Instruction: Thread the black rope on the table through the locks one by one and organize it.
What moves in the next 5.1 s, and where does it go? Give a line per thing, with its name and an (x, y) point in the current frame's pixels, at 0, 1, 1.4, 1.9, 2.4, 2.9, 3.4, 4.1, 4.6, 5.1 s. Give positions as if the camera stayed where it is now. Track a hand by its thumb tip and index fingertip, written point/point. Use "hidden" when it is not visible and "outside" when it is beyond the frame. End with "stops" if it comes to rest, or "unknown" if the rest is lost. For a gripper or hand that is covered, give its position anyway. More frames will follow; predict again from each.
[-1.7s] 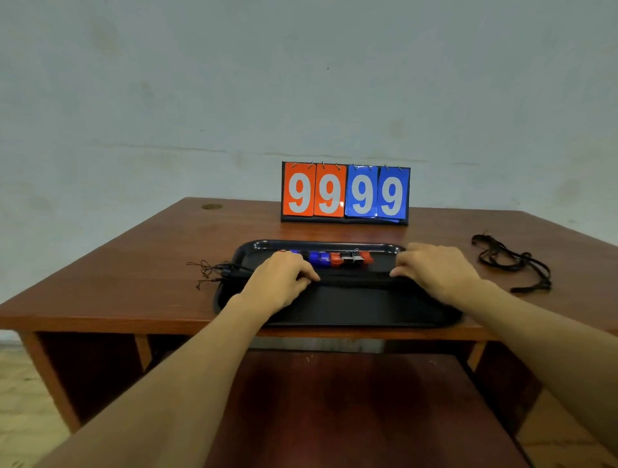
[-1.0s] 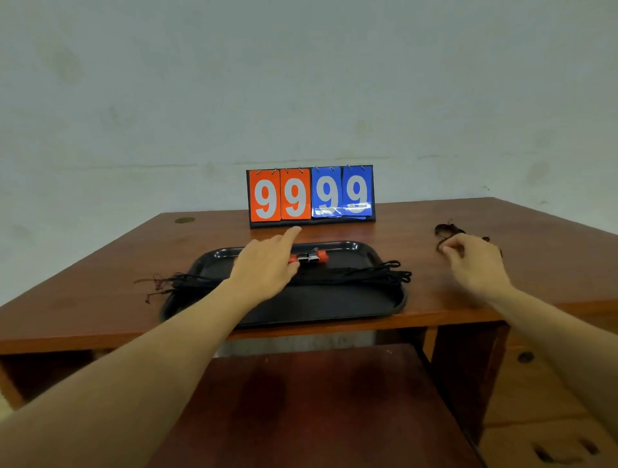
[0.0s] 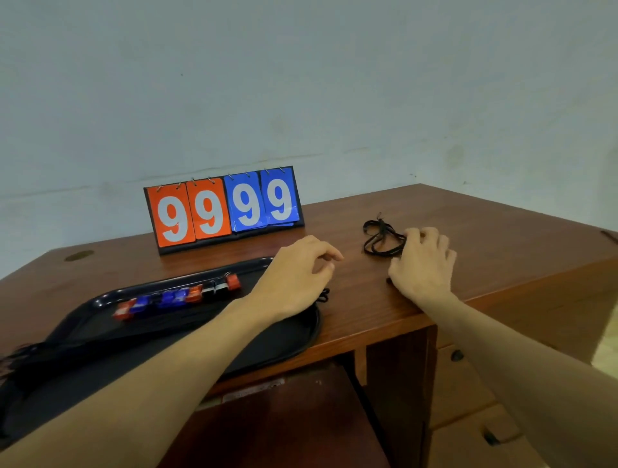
black lanyard cord: hidden (443, 142) (378, 86) (354, 138) (189, 251) (5, 358) (22, 310) (75, 385) (148, 365) (168, 362)
left hand: (335, 259)/(346, 253) (307, 211)/(332, 201) (394, 208)/(361, 160) (351, 180)/(366, 197) (236, 214)/(229, 246) (59, 268)/(75, 251) outside/(9, 327) (22, 317)/(26, 309) (39, 347)/(46, 350) (121, 332)/(135, 324)
right hand: (394, 257)/(410, 232) (447, 138)/(436, 132) (419, 63)/(394, 55) (422, 151)/(405, 139) (297, 155)/(281, 173) (77, 244)/(70, 310) (133, 269)/(133, 309) (65, 307)/(62, 337) (140, 326)/(152, 323) (141, 325)/(155, 322)

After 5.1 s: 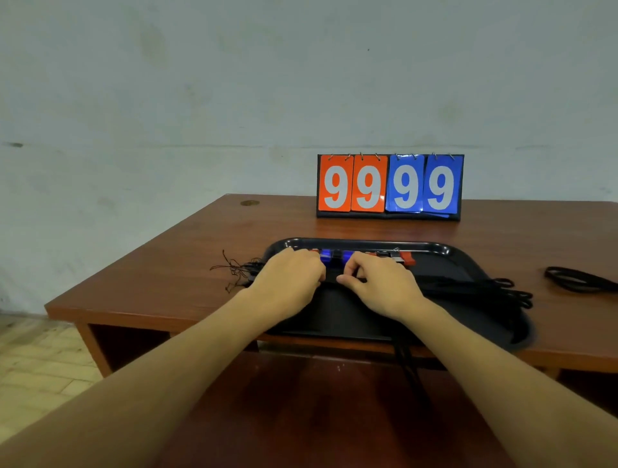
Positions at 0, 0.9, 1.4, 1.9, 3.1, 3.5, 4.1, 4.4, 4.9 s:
black lanyard cord: (386, 314) (390, 285) hidden hidden hidden hidden hidden hidden hidden
black lanyard cord: (581, 281) (581, 281) (581, 281) (600, 283) (458, 171) (391, 172) (282, 308) (305, 293) (368, 251)
left hand: (321, 275)/(326, 272) (320, 276)/(321, 271) (397, 270)/(397, 247) (521, 276)/(524, 268) (469, 180)/(500, 202) (339, 155)/(365, 168) (323, 144)/(342, 156) (279, 163)/(320, 114) (247, 221)/(275, 216)
right hand: (334, 274)/(345, 276) (470, 257)/(495, 261) (561, 281)/(582, 265) (559, 275)/(560, 277) (509, 98)/(486, 116) (468, 147)/(446, 166) (391, 134)/(359, 165) (319, 139)/(258, 210) (335, 237)/(344, 258)

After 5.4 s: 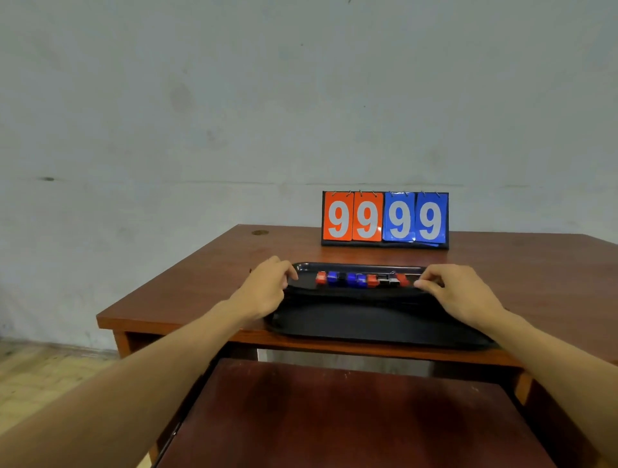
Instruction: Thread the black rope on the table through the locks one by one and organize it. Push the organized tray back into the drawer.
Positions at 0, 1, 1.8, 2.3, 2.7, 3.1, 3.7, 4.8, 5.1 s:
black lanyard cord: (352, 292) (383, 301) hidden hidden hidden hidden hidden hidden hidden
black tray with whistles and cords: (375, 305) (375, 305) (375, 305) (375, 305) (377, 307) (375, 307) (375, 343) outside outside
left hand: (281, 279)/(297, 278) (334, 296)/(357, 290) (347, 301)/(355, 292) (287, 289)/(280, 289) (273, 304)/(261, 321) (266, 307)/(268, 312) (216, 334)/(226, 350) outside outside
right hand: (412, 281)/(416, 283) (416, 295)/(422, 296) (501, 286)/(503, 292) (480, 310)/(503, 332) (495, 321)/(504, 345) (502, 334)/(503, 352) (570, 388)/(574, 423) outside outside

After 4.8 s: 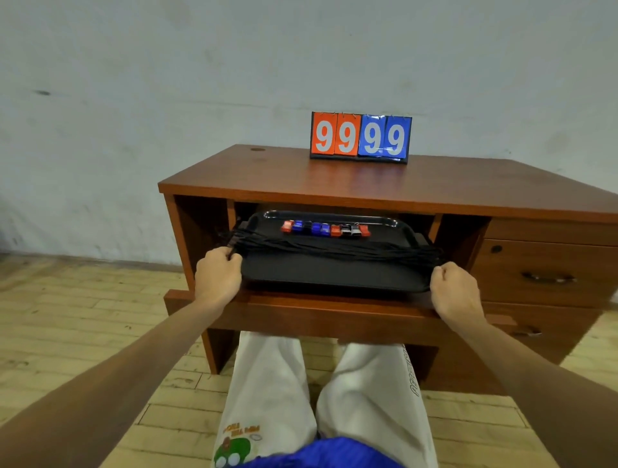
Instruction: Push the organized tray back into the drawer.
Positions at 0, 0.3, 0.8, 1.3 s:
left hand: (234, 252)/(240, 254) (244, 254)/(243, 260) (255, 260)/(254, 263) (286, 229)/(283, 238)
right hand: (440, 264)/(435, 278) (433, 266)/(435, 276) (423, 268)/(426, 280) (388, 238)/(388, 242)

